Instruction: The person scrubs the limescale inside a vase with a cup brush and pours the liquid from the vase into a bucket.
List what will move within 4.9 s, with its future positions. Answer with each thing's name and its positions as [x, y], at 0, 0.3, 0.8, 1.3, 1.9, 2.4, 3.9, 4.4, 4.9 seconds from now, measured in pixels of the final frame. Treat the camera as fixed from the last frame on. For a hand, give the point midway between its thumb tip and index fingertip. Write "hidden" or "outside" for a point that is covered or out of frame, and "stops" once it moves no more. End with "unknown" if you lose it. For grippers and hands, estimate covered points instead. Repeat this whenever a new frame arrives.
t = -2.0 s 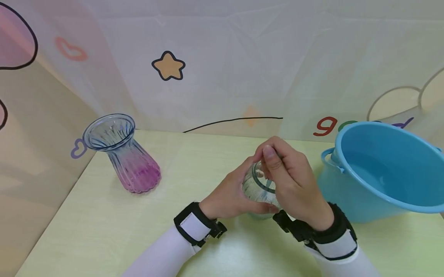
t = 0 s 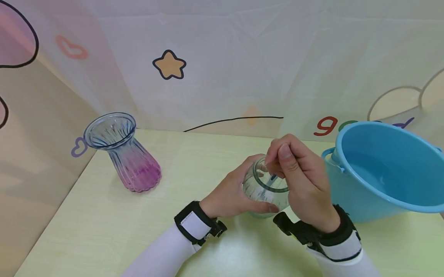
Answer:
cup brush with white sponge head and blue handle: [273, 178] [269, 178] hidden hidden [272, 187] [274, 181] [271, 188] [277, 180] [274, 186]
right hand: [272, 155] [265, 160] [257, 164] [257, 163] [270, 166] [282, 162] [266, 165] [289, 157] [272, 161]

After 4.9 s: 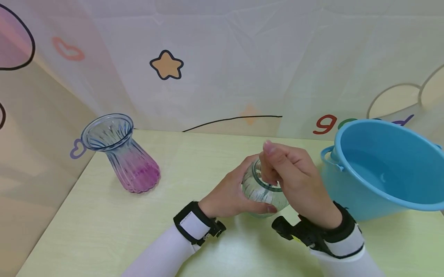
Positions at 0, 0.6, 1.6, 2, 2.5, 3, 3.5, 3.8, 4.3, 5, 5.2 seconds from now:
cup brush with white sponge head and blue handle: [273, 186] [270, 189] [269, 185] [268, 187] [268, 188] [278, 181] [270, 189] [273, 187] [278, 184] [286, 178] [288, 176]
right hand: [270, 161] [263, 164] [265, 162] [264, 163] [264, 164] [294, 158] [273, 163] [259, 170] [262, 165] [298, 156] [304, 153]

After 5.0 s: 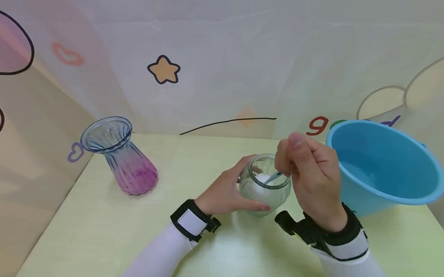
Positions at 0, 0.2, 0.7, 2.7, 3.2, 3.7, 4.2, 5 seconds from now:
cup brush with white sponge head and blue handle: [278, 175] [280, 172] [285, 168] hidden hidden [343, 189] [317, 182] [302, 168]
right hand: [289, 154] [294, 150] [311, 144] unknown

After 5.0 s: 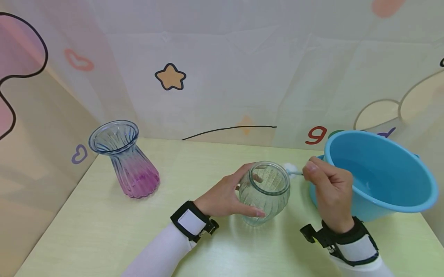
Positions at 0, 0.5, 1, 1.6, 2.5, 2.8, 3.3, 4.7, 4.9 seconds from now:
cup brush with white sponge head and blue handle: [301, 173] [295, 172] [296, 173] [300, 184] [294, 194] [294, 195] [294, 195] [293, 190] [293, 190]
right hand: [305, 171] [299, 174] [296, 171] [304, 188] [303, 209] [304, 211] [305, 213] [263, 193] [262, 193]

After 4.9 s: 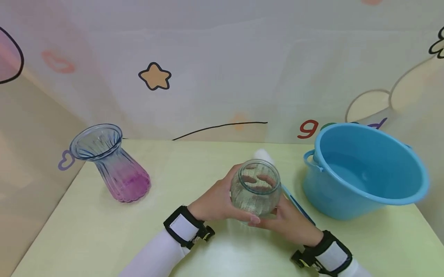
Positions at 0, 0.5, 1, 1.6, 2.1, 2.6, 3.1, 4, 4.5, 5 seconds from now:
clear ribbed glass vase: [255, 191] [254, 191] [255, 191] [255, 192] [254, 192] [254, 191] [256, 190] [287, 175] [304, 170] [306, 169]
left hand: [256, 187] [257, 188] [256, 189] [255, 189] [255, 192] [255, 192] [255, 189] [268, 190] [273, 180] [275, 175]
right hand: [254, 192] [253, 196] [253, 193] [252, 195] [252, 196] [252, 196] [252, 196] [270, 188] unknown

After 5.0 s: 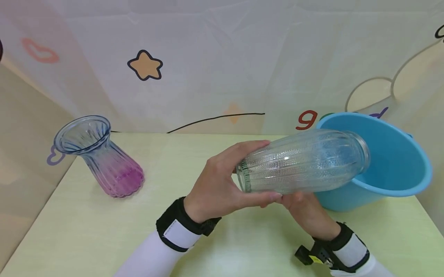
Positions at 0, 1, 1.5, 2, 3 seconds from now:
clear ribbed glass vase: [305, 162] [313, 148] [316, 146] [316, 143] hidden
left hand: [272, 169] [291, 144] [294, 140] [293, 133] unknown
right hand: [285, 168] [317, 156] [336, 154] [333, 152] unknown

